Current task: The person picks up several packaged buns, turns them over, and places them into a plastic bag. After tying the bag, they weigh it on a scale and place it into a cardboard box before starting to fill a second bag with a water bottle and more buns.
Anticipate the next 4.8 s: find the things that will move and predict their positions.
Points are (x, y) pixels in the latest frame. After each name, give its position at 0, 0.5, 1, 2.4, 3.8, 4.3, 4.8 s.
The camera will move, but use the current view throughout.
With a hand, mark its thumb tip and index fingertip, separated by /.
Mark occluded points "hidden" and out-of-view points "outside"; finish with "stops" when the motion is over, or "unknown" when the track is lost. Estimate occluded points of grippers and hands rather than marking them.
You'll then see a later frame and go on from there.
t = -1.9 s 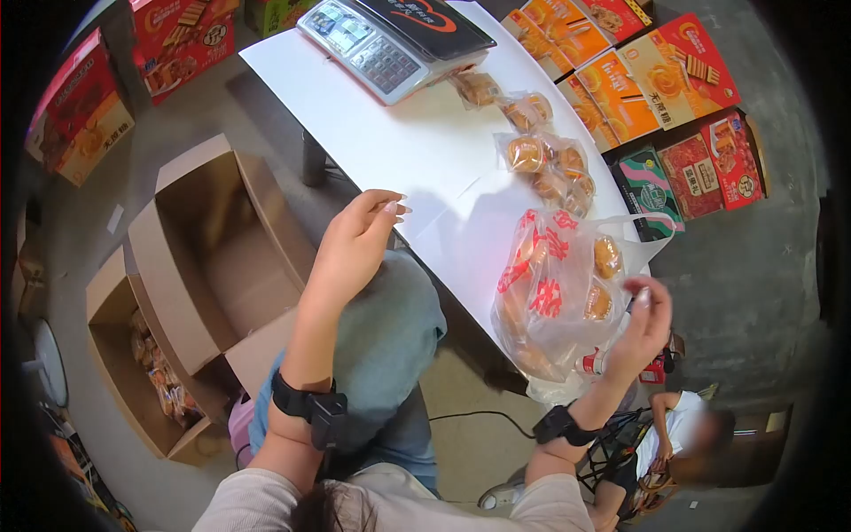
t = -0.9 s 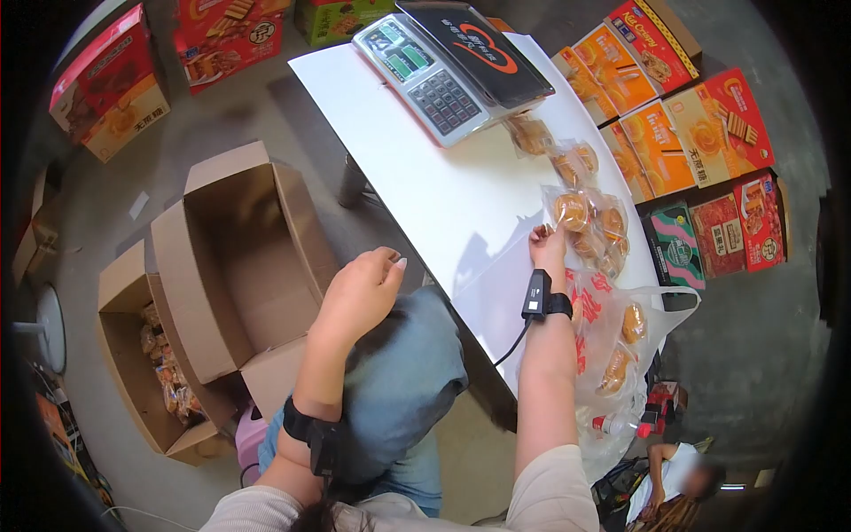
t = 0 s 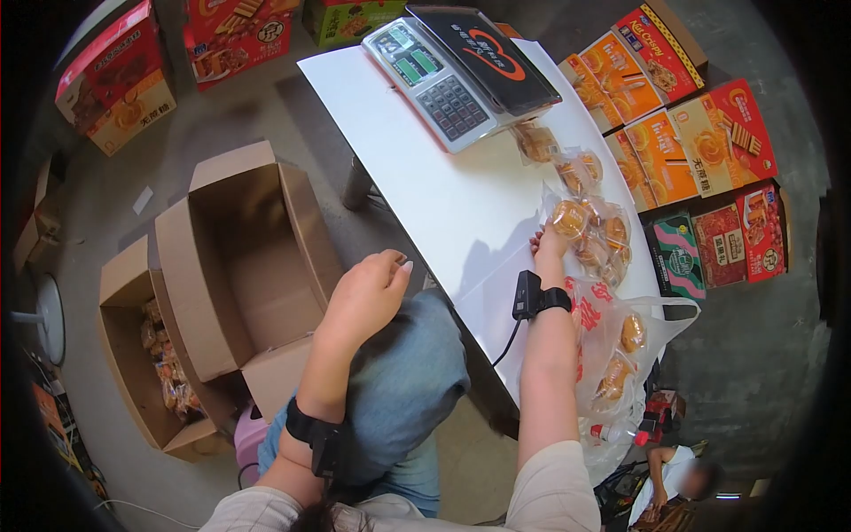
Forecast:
packaged bun: (570, 218) (516, 233) (547, 425) (564, 452) (566, 398) (575, 397) (567, 392)
left hand: (407, 267)/(399, 261) (410, 255)/(401, 240) (437, 283)/(460, 258) (426, 258)/(471, 264) (469, 294)/(489, 268) (454, 273)/(473, 260) (455, 274)/(474, 263)
right hand: (549, 218)/(541, 227) (547, 251)/(538, 267) (522, 348)/(505, 384) (510, 384)/(489, 306) (523, 331)/(492, 298) (447, 380)/(524, 300) (442, 377)/(500, 311)

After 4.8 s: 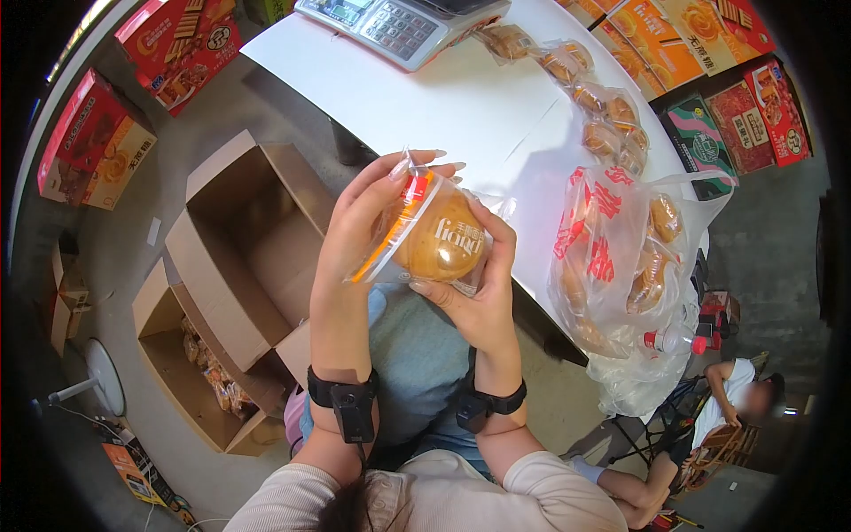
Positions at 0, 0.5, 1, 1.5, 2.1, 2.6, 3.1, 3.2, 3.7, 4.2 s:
packaged bun: (437, 234) (436, 229) (431, 220) (449, 223) (452, 222) (428, 199) (343, 194) (379, 192) (368, 201) (418, 246)
left hand: (395, 168)/(428, 156) (391, 162)/(425, 154) (374, 158)/(413, 148) (390, 165)/(407, 160) (396, 158)/(407, 162) (379, 159)/(386, 153) (332, 168)/(391, 151) (332, 167)/(381, 149) (337, 173)/(382, 151) (349, 154)/(412, 145)
right hand: (414, 293)/(473, 202) (414, 287)/(483, 186) (492, 278)/(501, 183) (462, 245)/(488, 187) (476, 236)/(474, 200) (502, 240)/(496, 178) (484, 230)/(486, 182) (484, 230)/(484, 184) (487, 229)/(475, 185) (480, 236)/(477, 184)

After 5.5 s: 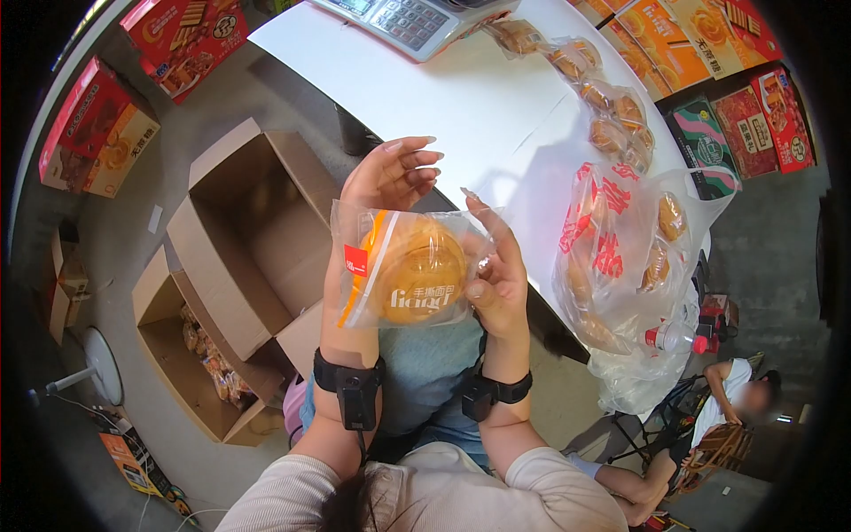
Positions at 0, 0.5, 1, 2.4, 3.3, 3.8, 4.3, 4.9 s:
packaged bun: (414, 267) (414, 262) (430, 257) (650, 291) (638, 297) stops
packaged bun: (629, 110) (629, 110) (629, 110) (629, 110) (629, 110) (628, 110) (620, 92) (543, 139)
translucent plastic bag with red print: (625, 254) (625, 254) (625, 254) (638, 260) (629, 255) (590, 181) (584, 186) (660, 299)
left hand: (392, 144)/(425, 141) (396, 148)/(428, 141) (410, 153)/(443, 147) (627, 353)/(600, 333) (574, 393)/(563, 376) (549, 280)/(538, 262) (542, 265)/(534, 248) (520, 202)/(488, 165)
right hand: (469, 291)/(476, 198) (462, 276)/(474, 200) (484, 258)/(482, 199) (684, 279)/(677, 266) (659, 132)/(653, 118) (618, 121)/(657, 96) (618, 106)/(638, 67) (593, 179)/(558, 76)

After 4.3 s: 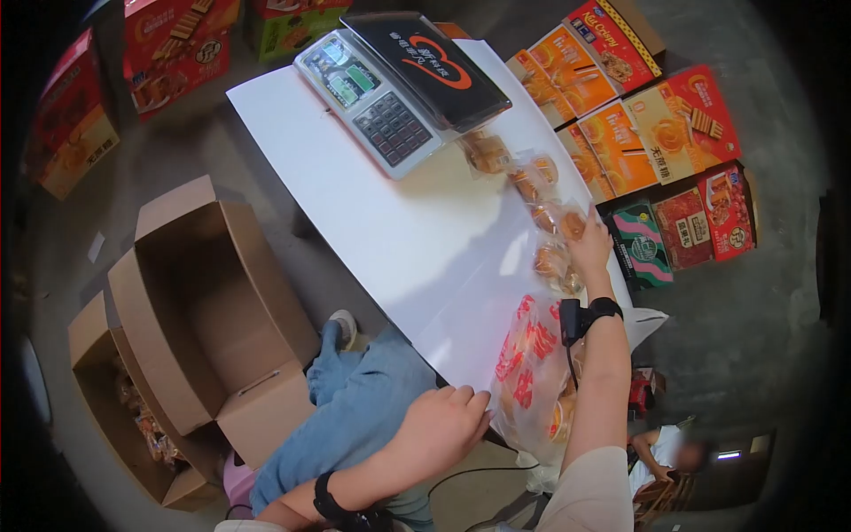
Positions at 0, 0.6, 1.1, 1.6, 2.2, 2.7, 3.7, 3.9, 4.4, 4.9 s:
packaged bun: (573, 226) (513, 355) (471, 362) (428, 352) (425, 367) (414, 361) (450, 369) (461, 365) (459, 355) (405, 338)
translucent plastic bag with red print: (536, 372) (581, 462) stops
left hand: (488, 417)/(482, 402) (484, 394)/(456, 343) (427, 365)/(458, 338) (363, 332)/(431, 318) (376, 331)/(429, 311) (366, 331)/(420, 308) (383, 322)/(404, 300) (382, 321)/(401, 300) (394, 363)/(393, 306) (411, 350)/(369, 304)
right hand: (569, 240)/(596, 204) (545, 376)/(548, 328) (501, 386)/(553, 334) (478, 353)/(456, 326) (469, 347)/(439, 334) (456, 362)/(452, 340) (503, 392)/(467, 346) (515, 384)/(466, 341) (507, 379)/(459, 338) (413, 395)/(486, 339)

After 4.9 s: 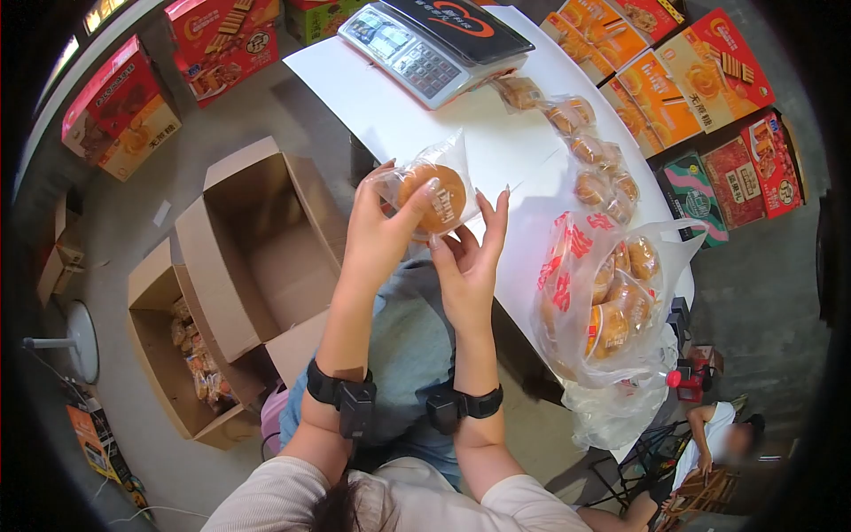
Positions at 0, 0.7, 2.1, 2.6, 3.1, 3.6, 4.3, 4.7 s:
packaged bun: (431, 197) (448, 205) (456, 220) (479, 273) (485, 273) (460, 198) (486, 257) (494, 233)
left hand: (430, 189)/(400, 168) (387, 170)/(409, 172) (380, 166)/(407, 148) (416, 182)/(445, 192) (457, 208)/(458, 246) (389, 179)/(416, 189) (434, 239)/(428, 232) (437, 202)/(433, 222)
right hand: (434, 240)/(505, 196) (477, 223)/(485, 197) (501, 240)/(496, 209) (525, 247)/(491, 226) (530, 244)/(494, 230) (504, 243)/(460, 226) (490, 299)/(487, 233) (517, 269)/(476, 241)

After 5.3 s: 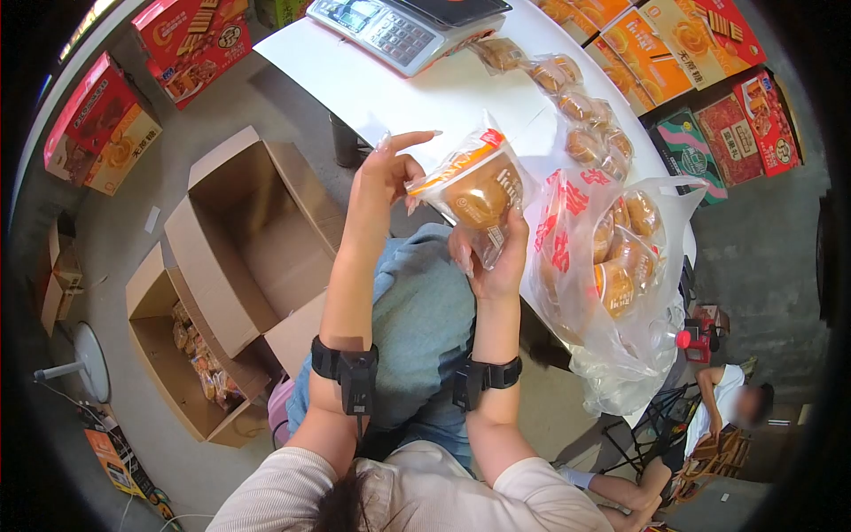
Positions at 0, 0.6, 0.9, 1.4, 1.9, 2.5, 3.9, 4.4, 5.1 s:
packaged bun: (480, 186) (443, 198) (447, 186) (459, 188) (465, 188) (468, 188) (517, 239) (718, 392) (706, 300)
translucent plastic bag with red print: (604, 255) (604, 255) (604, 255) (604, 255) (604, 255) (604, 255) (604, 255) (623, 244) (644, 255)
left hand: (379, 137)/(433, 143) (407, 152)/(432, 153) (389, 146)/(420, 158) (421, 169)/(426, 155) (420, 170)/(435, 165) (424, 168)/(438, 167) (403, 152)/(438, 167) (582, 350)/(614, 306) (591, 336)/(587, 328)
right hand: (516, 207)/(467, 195) (508, 192)/(435, 194) (525, 229)/(475, 160) (482, 212)/(462, 188) (488, 209)/(462, 192) (493, 207)/(468, 194) (540, 285)/(523, 226) (702, 444)/(727, 377) (697, 315)/(721, 311)

